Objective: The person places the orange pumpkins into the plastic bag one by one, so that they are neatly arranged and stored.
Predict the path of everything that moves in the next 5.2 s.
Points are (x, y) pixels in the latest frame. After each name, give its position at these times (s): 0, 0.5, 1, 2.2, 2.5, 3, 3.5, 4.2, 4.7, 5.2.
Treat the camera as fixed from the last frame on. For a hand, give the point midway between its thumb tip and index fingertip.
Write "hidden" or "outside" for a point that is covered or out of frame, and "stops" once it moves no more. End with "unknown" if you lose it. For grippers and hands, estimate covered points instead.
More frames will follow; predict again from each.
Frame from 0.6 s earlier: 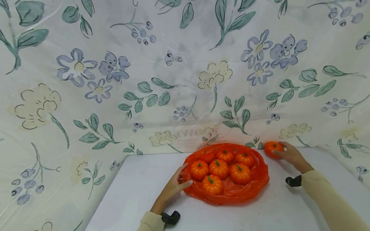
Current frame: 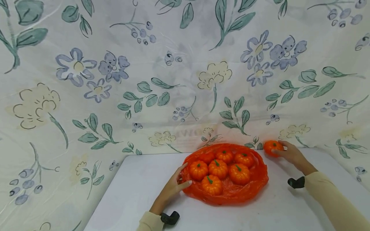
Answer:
small orange pumpkin: (274, 150) (274, 149) (276, 150) (262, 151) (257, 152) (242, 163) (232, 174) (230, 178) (229, 182) hidden

